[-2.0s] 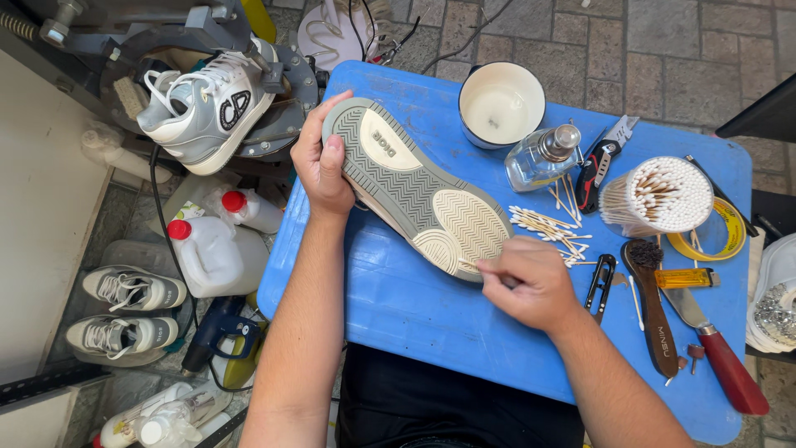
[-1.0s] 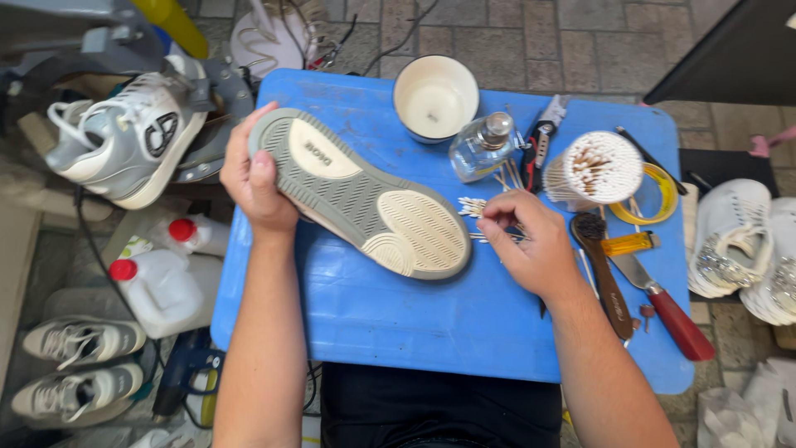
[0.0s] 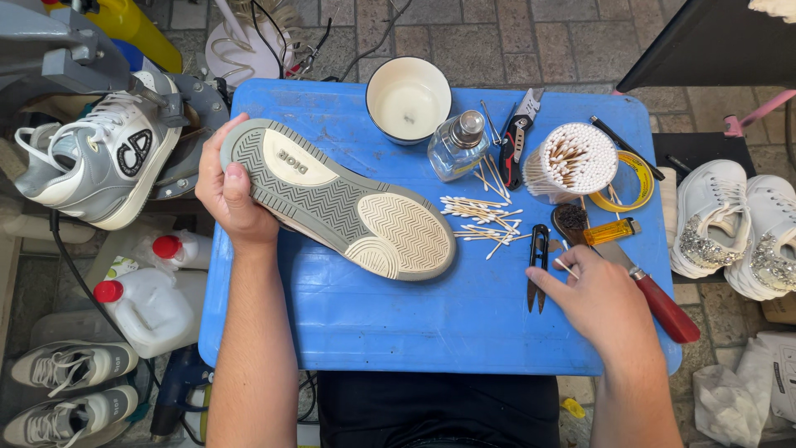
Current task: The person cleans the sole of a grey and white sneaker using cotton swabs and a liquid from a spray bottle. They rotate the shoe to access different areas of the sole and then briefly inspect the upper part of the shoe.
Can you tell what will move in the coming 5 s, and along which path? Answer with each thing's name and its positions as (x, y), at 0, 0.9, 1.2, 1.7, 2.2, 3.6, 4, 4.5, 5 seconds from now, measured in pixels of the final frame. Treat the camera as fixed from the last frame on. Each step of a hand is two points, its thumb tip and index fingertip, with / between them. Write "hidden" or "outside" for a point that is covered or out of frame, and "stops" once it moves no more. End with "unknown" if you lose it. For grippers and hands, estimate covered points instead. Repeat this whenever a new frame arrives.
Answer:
black thread snips: (537, 266) (476, 235) (456, 242) (457, 242) (456, 244) (472, 239) (504, 259) stops
wooden cotton swab: (566, 268) (500, 252) (474, 251) (472, 253) (468, 258) (482, 246) (531, 261) (534, 245) (549, 216)
right hand: (536, 273)/(566, 267) (465, 251)/(472, 243) (440, 242)/(444, 235) (438, 244)/(437, 243) (434, 249)/(435, 247) (447, 259)/(451, 259) (500, 271)/(527, 278) (507, 250)/(532, 233) (548, 230)/(544, 226)

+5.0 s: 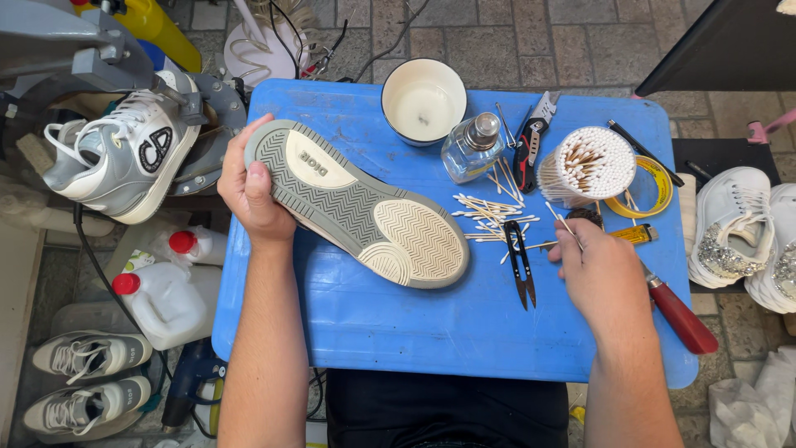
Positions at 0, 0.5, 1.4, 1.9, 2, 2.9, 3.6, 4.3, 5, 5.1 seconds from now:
black thread snips: (520, 263) (520, 263) (523, 279) (522, 289) stops
wooden cotton swab: (562, 221) (504, 175) hidden hidden hidden hidden hidden hidden hidden hidden
wooden cotton swab: hidden hidden hidden hidden hidden hidden (489, 208) (514, 132) (517, 125) (519, 136)
loose bunch of cotton swabs: (491, 218) (491, 218) (491, 218) (491, 218) (491, 218) (483, 218) (474, 211) (437, 226) stops
right hand: (561, 235)/(557, 231) (493, 178)/(507, 167) (512, 256)/(527, 234) (510, 235)/(523, 225) (507, 213)/(518, 212) (489, 262)/(481, 204) (485, 214)/(491, 201) (522, 139)/(523, 131) (516, 135)/(519, 133) (517, 141)/(521, 143)

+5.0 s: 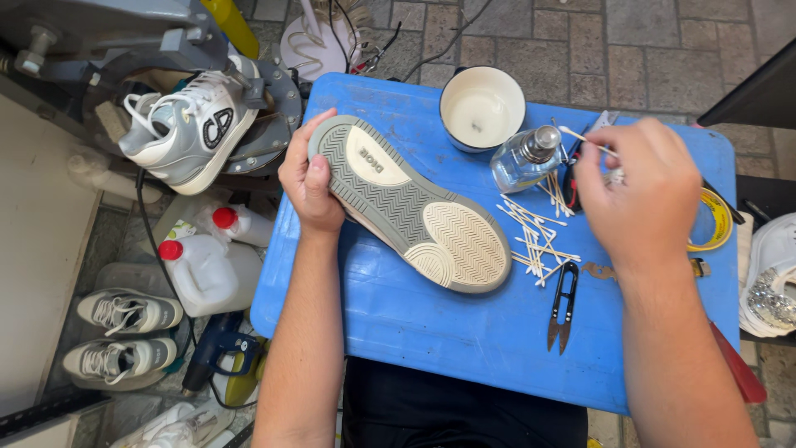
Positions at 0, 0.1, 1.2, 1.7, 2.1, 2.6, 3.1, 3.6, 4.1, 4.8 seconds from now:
wooden cotton swab: (588, 142) (589, 152) (480, 246) (577, 168) (567, 144) (471, 260) (470, 242) (466, 243) (461, 248) (467, 228)
right hand: (585, 151)/(589, 150) (586, 157)/(590, 160) (487, 255)/(480, 240) (568, 171)/(570, 168) (573, 153)/(576, 150) (485, 264)/(478, 254) (480, 251)/(476, 243) (476, 252)/(470, 240) (471, 250)/(466, 240) (476, 234)/(475, 226)

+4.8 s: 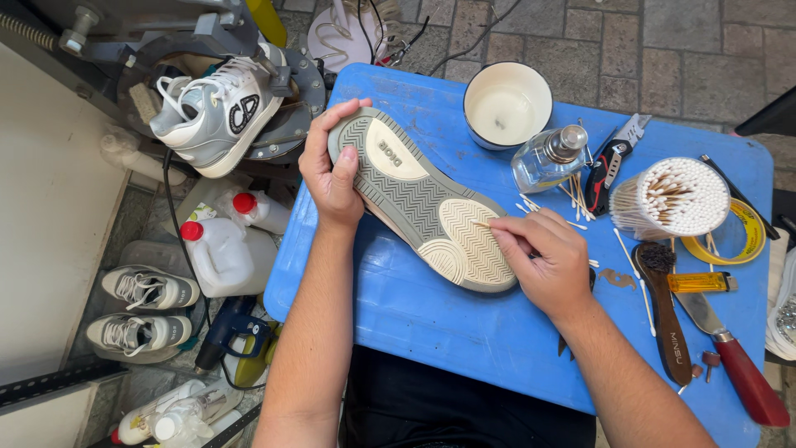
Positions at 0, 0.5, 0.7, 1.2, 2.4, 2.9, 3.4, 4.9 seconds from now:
wooden cotton swab: (489, 227) (599, 142) (593, 142) (506, 244) (519, 257) (522, 258) (506, 254) (518, 253)
left hand: (352, 151)/(352, 105) (353, 150)/(355, 105) (354, 151)/(354, 105) (351, 154)/(352, 107) (351, 154)/(349, 108) (350, 155)/(349, 108) (350, 153)/(350, 109) (354, 153)/(331, 103)
right hand: (498, 233)/(498, 225) (604, 153)/(607, 154) (600, 150)/(601, 149) (516, 252)/(518, 242) (504, 250)/(509, 248) (508, 257)/(512, 255) (509, 262)/(510, 256) (520, 266)/(519, 260)

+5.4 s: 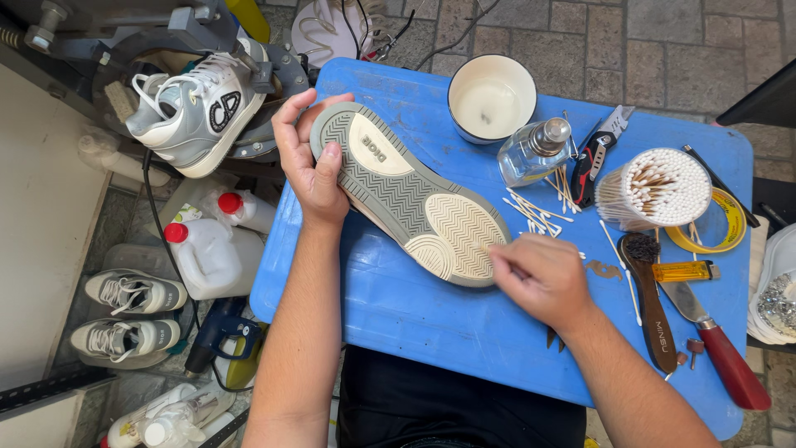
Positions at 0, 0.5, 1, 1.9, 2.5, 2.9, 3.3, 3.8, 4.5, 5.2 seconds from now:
wooden cotton swab: (491, 253) (484, 257) (480, 256) (480, 253) (568, 133) (479, 248) (463, 269) (467, 257) (468, 257) (462, 263)
right hand: (493, 260)/(493, 254) (486, 262)/(488, 259) (482, 267)/(487, 270) (486, 252)/(490, 247) (579, 145)/(583, 150) (485, 254)/(484, 246) (473, 270)/(472, 264) (473, 264)/(472, 255) stops

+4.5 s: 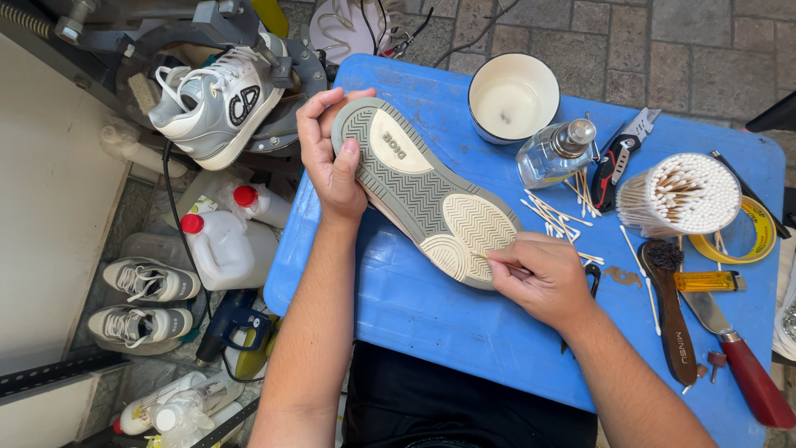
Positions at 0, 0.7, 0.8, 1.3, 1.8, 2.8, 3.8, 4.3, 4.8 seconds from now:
wooden cotton swab: (488, 258) (481, 263) (494, 251) (606, 152) (601, 161) (515, 260) (512, 267) (547, 237) (621, 129)
right hand: (492, 262)/(494, 257) (491, 263)/(493, 262) (498, 256)/(500, 253) (601, 154)/(606, 158) (598, 179)/(603, 181) (517, 264)/(518, 258) (514, 271)/(523, 274) (544, 247)/(548, 240) (617, 129)/(628, 131)

